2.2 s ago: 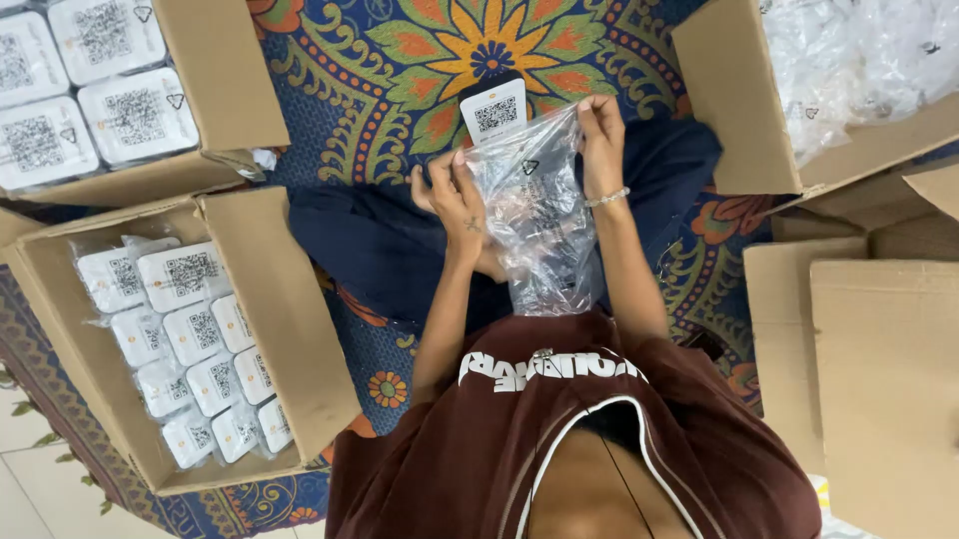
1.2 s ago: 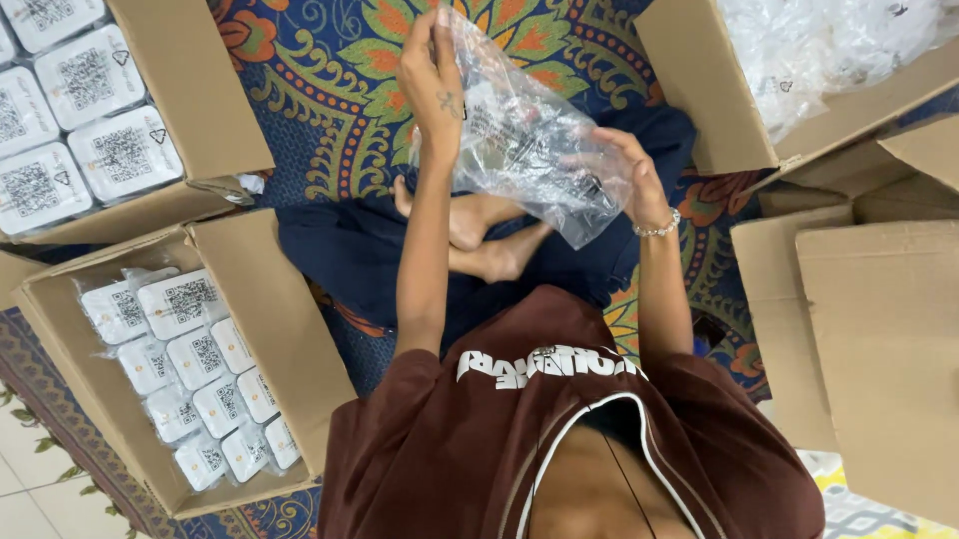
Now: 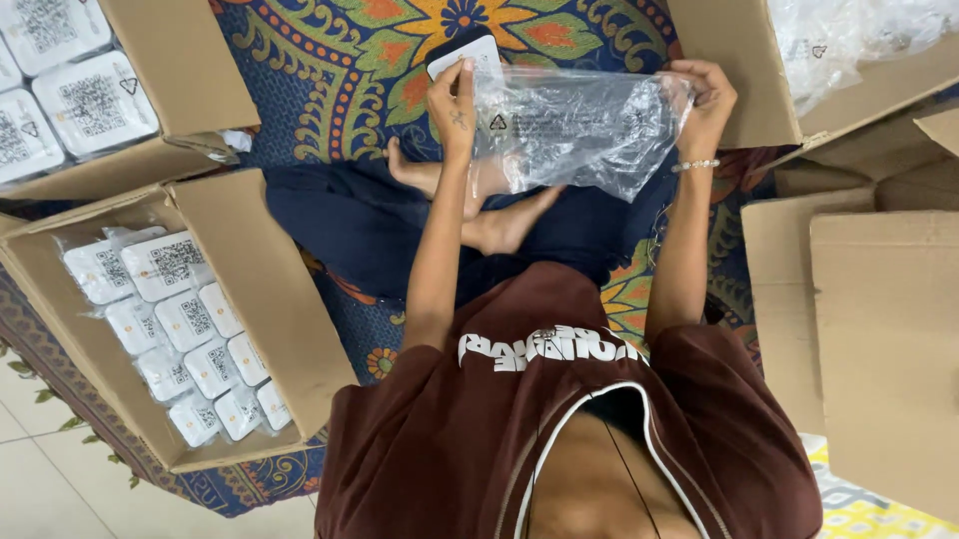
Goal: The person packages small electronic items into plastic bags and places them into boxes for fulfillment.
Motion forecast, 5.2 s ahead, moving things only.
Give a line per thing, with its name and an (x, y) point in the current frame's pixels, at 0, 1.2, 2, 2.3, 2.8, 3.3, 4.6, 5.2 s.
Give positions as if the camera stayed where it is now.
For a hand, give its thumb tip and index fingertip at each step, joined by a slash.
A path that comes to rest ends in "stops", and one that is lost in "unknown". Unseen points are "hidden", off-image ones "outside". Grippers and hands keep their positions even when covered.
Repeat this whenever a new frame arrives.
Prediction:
clear plastic bag: (581, 132) (547, 162) (518, 156) (520, 165) (512, 181) (492, 131) (325, 119) (273, 174)
left hand: (470, 64)/(468, 60) (477, 172)/(472, 149) (447, 163)/(442, 158) (438, 157)/(435, 155) (428, 162)/(417, 153) (407, 158)/(391, 130) (378, 33)/(359, 13) (342, 82)/(309, 57)
right hand: (667, 74)/(676, 65) (606, 121)/(620, 109) (592, 190)/(595, 179) (612, 192)/(602, 182) (574, 152)/(569, 151) (558, 28)/(541, 46) outside (350, 26)/(337, 36)

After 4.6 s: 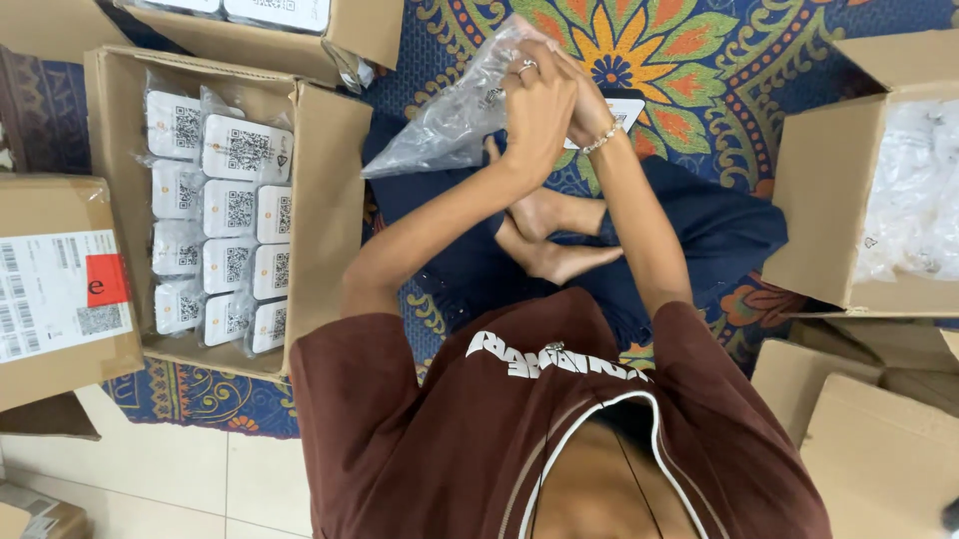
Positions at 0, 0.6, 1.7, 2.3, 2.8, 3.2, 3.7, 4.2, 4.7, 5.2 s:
clear plastic bag: (450, 112) (376, 131) (435, 125) (422, 166) (439, 167) (381, 159) (389, 162) (400, 165) (430, 183) (465, 143)
black device with white QR code face: (622, 114) (622, 114) (586, 139) (589, 162) (561, 144) (596, 126) (571, 154) (540, 149) (562, 180) (533, 175)
left hand: (540, 74)/(534, 50) (485, 93)/(473, 59) (529, 154)/(534, 67) (510, 162)/(511, 85) (511, 197)/(522, 110) (508, 192)/(498, 100) (507, 202)/(509, 106) (517, 212)/(520, 108) (503, 179)/(506, 109) (582, 223)/(601, 155)
right hand: (551, 49)/(526, 35) (514, 54)/(493, 54) (617, 100)/(593, 98) (572, 106)/(567, 119) (589, 106)/(562, 109) (616, 113)/(580, 101) (591, 119)/(564, 107) (570, 138)/(548, 132) (579, 190)/(598, 155) (585, 213)/(599, 167)

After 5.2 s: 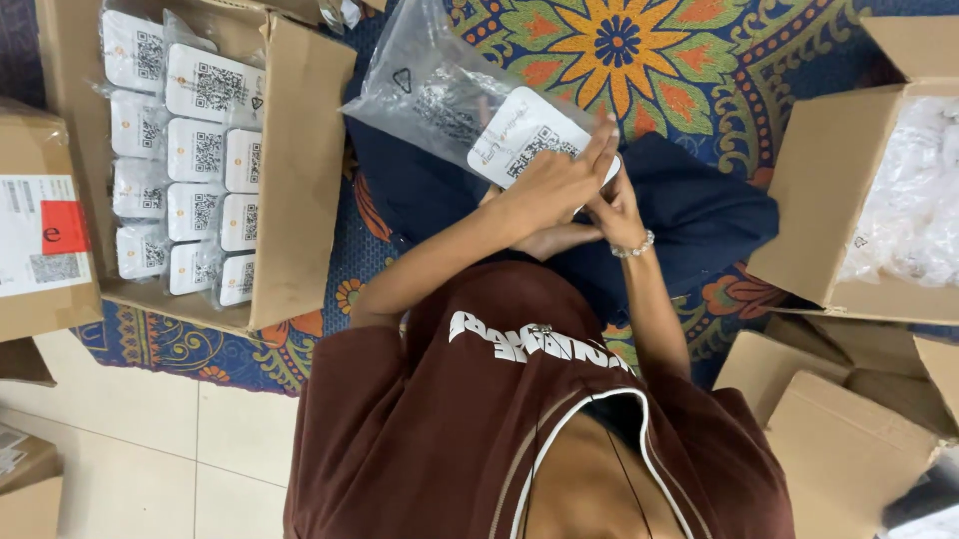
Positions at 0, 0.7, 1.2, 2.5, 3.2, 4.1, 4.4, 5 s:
clear plastic bag: (465, 105) (540, 127) (596, 117) (610, 133) (616, 150) (628, 126) (622, 109) (599, 135)
black device with white QR code face: (536, 145) (541, 114) (600, 101) (614, 110) (614, 148) (627, 119) (622, 104) (604, 131)
left hand: (581, 201)/(607, 131) (615, 250)/(625, 231) (618, 197)/(630, 184) (550, 154)/(546, 143) (564, 151)/(556, 136) (584, 134)/(625, 103) (586, 154)/(602, 105) (601, 135)/(619, 73)
right hand: (582, 192)/(600, 145) (578, 163)/(592, 138) (595, 123)/(612, 108) (642, 202)/(647, 185) (654, 179)/(660, 148) (642, 167)/(637, 127) (628, 158)/(656, 111) (627, 130)/(614, 101)

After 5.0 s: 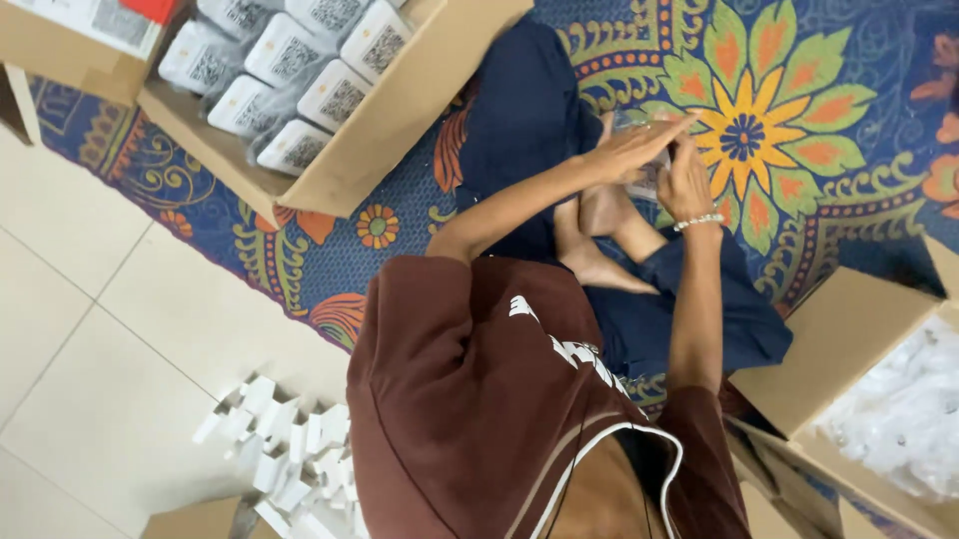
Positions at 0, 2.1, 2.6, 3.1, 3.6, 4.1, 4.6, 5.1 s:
clear plastic bag: (647, 157) outside outside outside stops
black device with white QR code face: (650, 157) outside outside outside stops
cardboard box with red and white shipping label: (82, 37) (86, 69) (83, 166) (150, 207) (144, 201) (144, 201) hidden hidden
left hand: (644, 160)/(688, 108) (139, 39)/(125, 25) (25, 209)/(15, 195) (193, 308)/(193, 307) (345, 156)/(326, 118) (598, 163)/(627, 149) (602, 224)/(653, 236) (731, 170)/(767, 175)
right hand: (671, 165)/(674, 131) outside outside outside (584, 45)/outside (707, 220)/(723, 207) (753, 309)/(786, 317) (770, 291)/(771, 310)

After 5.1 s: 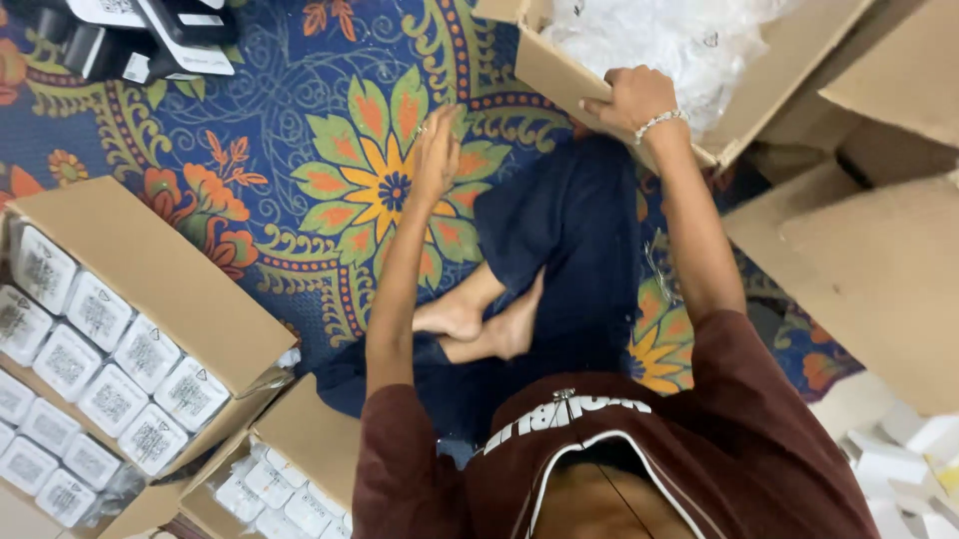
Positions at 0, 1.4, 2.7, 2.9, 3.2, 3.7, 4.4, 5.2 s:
black device with white QR code face: hidden (377, 124) (415, 229) stops
clear plastic bag: hidden hidden hidden hidden (653, 57) (513, 259) (446, 333) (460, 362)
left hand: (452, 138)/(458, 105) (382, 180)/(372, 174) (456, 238)/(453, 252) (456, 243)/(453, 256) (487, 249)/(488, 246) (431, 261)/(434, 218) (415, 305)/(407, 297) (420, 356)/(383, 333)
right hand: (583, 97)/(613, 86) (478, 125)/(483, 69) (751, 13)/outside unknown

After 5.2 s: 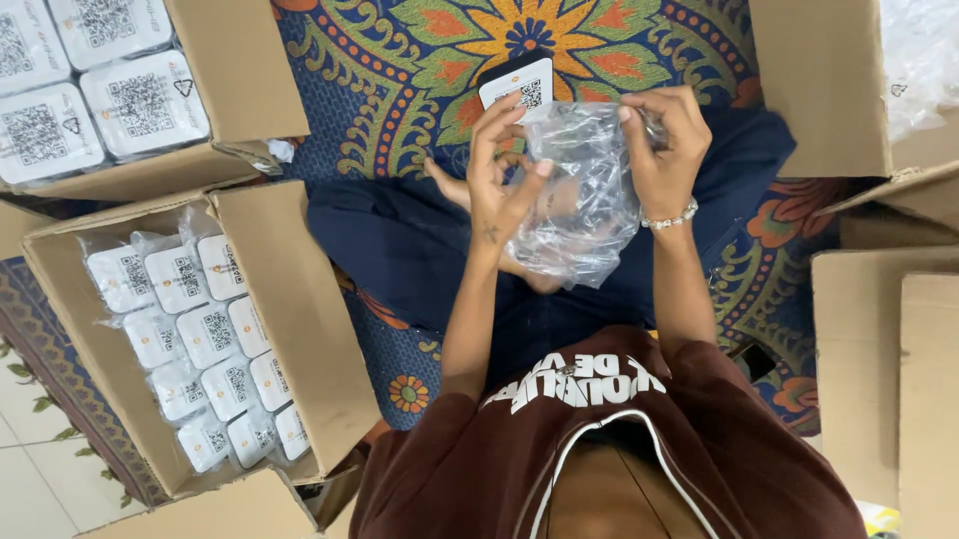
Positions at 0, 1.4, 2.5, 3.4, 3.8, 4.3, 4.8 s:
clear plastic bag: (572, 192) (558, 195) (513, 188) (532, 190) (523, 195) stops
left hand: (544, 159)/(521, 112) (505, 131)/(508, 118) (440, 99)/(445, 58) (430, 116)/(413, 114) (425, 125)/(412, 124) (437, 128)/(423, 128) (442, 125)/(427, 124)
right hand: (625, 108)/(632, 101) (622, 128)/(626, 123) (527, 207)/(560, 187) (610, 146)/(625, 135) (601, 164)/(618, 143) (611, 153)/(605, 147) (609, 143)/(611, 139)

